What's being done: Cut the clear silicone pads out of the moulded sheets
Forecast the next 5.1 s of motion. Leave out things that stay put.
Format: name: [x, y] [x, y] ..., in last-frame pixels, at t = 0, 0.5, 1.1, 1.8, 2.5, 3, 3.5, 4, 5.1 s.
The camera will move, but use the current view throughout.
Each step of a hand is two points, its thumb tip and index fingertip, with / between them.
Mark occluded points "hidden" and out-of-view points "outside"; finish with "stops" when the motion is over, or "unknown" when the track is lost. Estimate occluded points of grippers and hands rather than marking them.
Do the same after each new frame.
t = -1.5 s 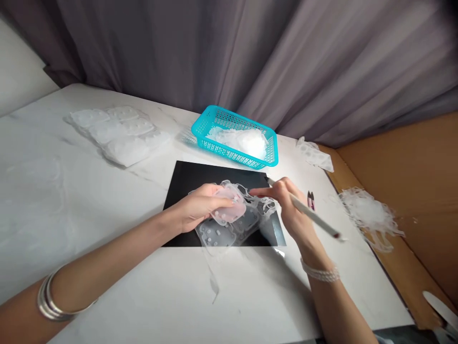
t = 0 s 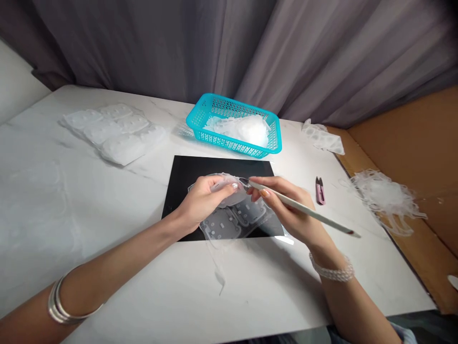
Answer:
white-handled craft knife: [299, 206] [309, 211] [290, 201] [257, 206] [275, 184] [267, 182] [252, 190] [301, 180] [372, 213]
clear moulded silicone sheet: [230, 214] [232, 214] [233, 213] [228, 215] [233, 215] [233, 208] [230, 211] [239, 199] [244, 220]
clear silicone pad: [229, 190] [231, 190] [233, 197] [232, 198] [242, 206] [240, 219] [235, 220] [251, 218] [255, 201]
left hand: [240, 184]/[245, 188] [242, 187]/[246, 184] [242, 191]/[244, 193] [248, 199]/[247, 201] [252, 202]/[250, 200] [254, 210]/[252, 219] [252, 211]/[244, 220] [259, 213]/[267, 198] [256, 178]/[260, 175]
right hand: [262, 191]/[252, 179] [261, 195]/[251, 191] [273, 181]/[260, 193] [254, 198]/[248, 199] [253, 196]/[255, 205] [257, 191]/[253, 190] [250, 199]/[251, 207] [267, 184]/[260, 190] [278, 210]/[273, 204]

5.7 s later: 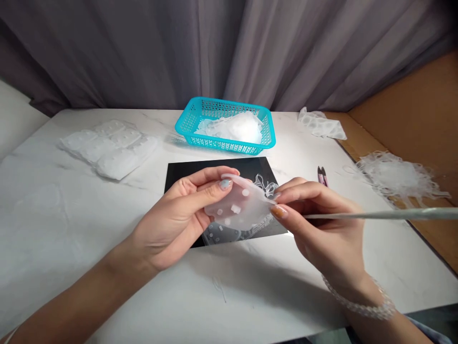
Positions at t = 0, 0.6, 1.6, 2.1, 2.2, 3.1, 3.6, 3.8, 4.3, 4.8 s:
white-handled craft knife: [372, 215] [356, 230] [352, 219] [359, 230] [363, 206] [325, 229] [283, 75] [244, 90] [278, 177] [320, 166]
clear moulded silicone sheet: [238, 224] [238, 224] [238, 224] [238, 224] [238, 224] [238, 224] [238, 224] [238, 224] [221, 221] [198, 228]
clear silicone pad: [240, 203] [240, 215] [241, 200] [246, 202] [245, 200] [236, 184] [237, 111] [220, 126] hidden hidden
clear silicone pad: hidden hidden hidden hidden hidden [240, 220] [240, 220] [240, 220] [240, 219] [219, 206]
clear silicone pad: [201, 196] [201, 196] [201, 196] [201, 196] [201, 196] [201, 196] [201, 196] [201, 196] [205, 207] [196, 209]
left hand: [235, 181]/[237, 175] [253, 217]/[263, 219] [234, 178]/[238, 179] [233, 182]/[233, 179] [232, 181]/[233, 176] [219, 172]/[216, 161] [196, 160]/[194, 149] [195, 159]/[200, 151] [207, 191]/[208, 188] [194, 190]/[198, 183]
right hand: [271, 206]/[273, 205] [261, 217]/[266, 223] [252, 213]/[253, 214] [266, 206]/[259, 200] [271, 199]/[260, 193] [251, 209]/[251, 212] [250, 106]/[254, 113] [231, 104]/[235, 111] [273, 188]/[277, 190] [301, 172]/[296, 177]

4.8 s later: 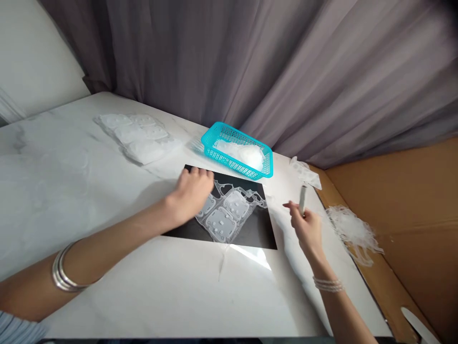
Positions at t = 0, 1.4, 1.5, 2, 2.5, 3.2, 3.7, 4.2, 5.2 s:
white-handled craft knife: [302, 200] [264, 219] [268, 225] [260, 236] [262, 228] [332, 238] [285, 244] [280, 221] [309, 246]
clear moulded silicone sheet: [225, 210] [221, 201] [221, 201] [219, 201] [224, 202] [238, 195] [238, 199] [244, 212] [245, 220]
clear silicone pad: [235, 204] [232, 199] [232, 199] [232, 199] [237, 196] [244, 215] [245, 219] [242, 202] [253, 209]
clear silicone pad: [221, 225] hidden hidden hidden hidden hidden hidden [236, 225] [242, 225]
left hand: [207, 191]/[211, 186] [229, 248]/[229, 219] [227, 248]/[229, 219] [228, 245]/[225, 219] [217, 247]/[227, 221] [245, 197]/[248, 219] [248, 223]/[240, 226] [243, 195]/[242, 196] [249, 200]/[257, 195]
right hand: [288, 201]/[283, 205] [237, 215]/[233, 219] [239, 217]/[235, 221] [235, 220]/[226, 215] [244, 211]/[234, 204] [282, 211]/[267, 211] [248, 211]/[266, 221] [267, 201]/[279, 210] [271, 208]/[287, 225]

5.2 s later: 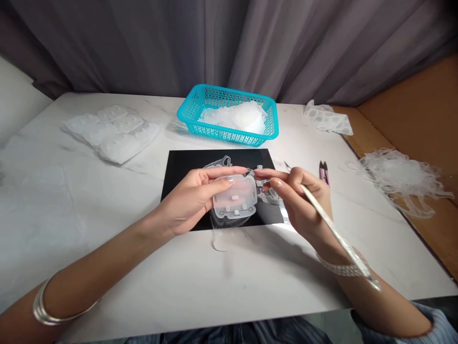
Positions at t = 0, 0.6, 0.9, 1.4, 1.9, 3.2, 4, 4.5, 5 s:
white-handled craft knife: [333, 227] [311, 240] [355, 226] [354, 220] [314, 134] [316, 197] [244, 178] [243, 182] [251, 197]
clear moulded silicone sheet: [236, 206] [234, 190] [234, 190] [234, 190] [233, 194] [223, 200] [218, 191] stops
clear silicone pad: [235, 196] [243, 197] [256, 185] [256, 187] [289, 64] hidden hidden hidden hidden
clear silicone pad: [189, 188] [189, 188] [189, 188] [189, 188] [206, 173] [207, 183] stops
clear silicone pad: [230, 219] [230, 219] [230, 219] [230, 219] [219, 216] [191, 214] [181, 215] stops
left hand: [238, 179]/[250, 170] [235, 174]/[243, 167] [240, 181]/[248, 183] [238, 183]/[248, 183] [231, 187]/[240, 185] [207, 235]/[217, 213] [231, 230]/[225, 203] [222, 240]/[235, 221] [226, 239]/[233, 218]
right hand: [272, 183]/[297, 201] [265, 198]/[293, 227] [278, 179]/[310, 199] [279, 178]/[307, 194] [290, 94]/[308, 112] [272, 175]/[263, 163] [216, 190]/[210, 193] [213, 192]/[206, 196] [220, 197]/[211, 200]

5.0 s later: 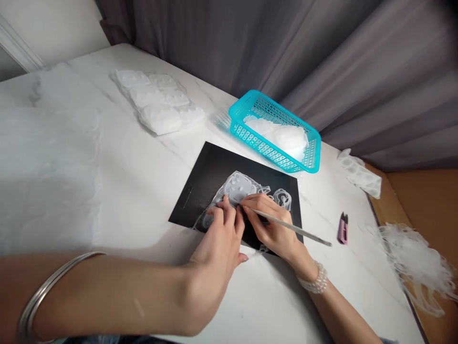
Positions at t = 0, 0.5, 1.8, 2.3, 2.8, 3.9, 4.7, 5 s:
white-handled craft knife: [288, 226] [274, 247] [313, 194] [297, 198] [313, 192] [398, 282] outside outside
clear moulded silicone sheet: [240, 201] [242, 199] [259, 227] [262, 214] [273, 217] [284, 230] stops
clear silicone pad: [240, 187] [240, 187] hidden [259, 181] [266, 184] [290, 190] [317, 193] [324, 168]
clear silicone pad: [213, 215] [213, 215] [213, 215] [247, 216] [261, 210] [273, 219] stops
left hand: [232, 253]/[244, 233] [238, 247]/[237, 217] unknown
right hand: [248, 210]/[239, 210] [242, 215]/[230, 204] [282, 173]/[298, 184] [280, 175]/[303, 187] [305, 168]/[331, 184] [316, 214]/[360, 236] [352, 192]/[382, 200] [359, 169]/[384, 182]

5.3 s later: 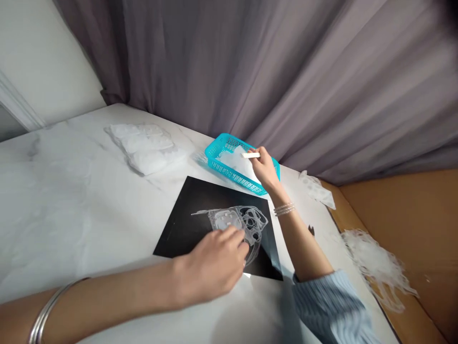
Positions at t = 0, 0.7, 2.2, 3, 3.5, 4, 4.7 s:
white-handled craft knife: [251, 155] [270, 239] [227, 278] [271, 242] [320, 238] [284, 243] [295, 247]
clear moulded silicone sheet: [238, 227] [231, 236] [227, 223] [232, 227] [234, 235] [237, 240] [245, 234]
clear silicone pad: [228, 222] [225, 221] [225, 221] [231, 213] [263, 218] [226, 235] [223, 217]
left hand: [245, 258]/[250, 249] [219, 268]/[221, 235] [204, 291]/[216, 237] [197, 296]/[217, 234] [231, 237]/[228, 235] [236, 231]/[223, 242] [231, 204]/[236, 209]
right hand: [254, 152]/[262, 159] [238, 221]/[231, 219] [216, 242]/[210, 231] [244, 223]/[239, 215] [286, 220]/[277, 214] [244, 214]/[258, 229] [261, 213]/[280, 228]

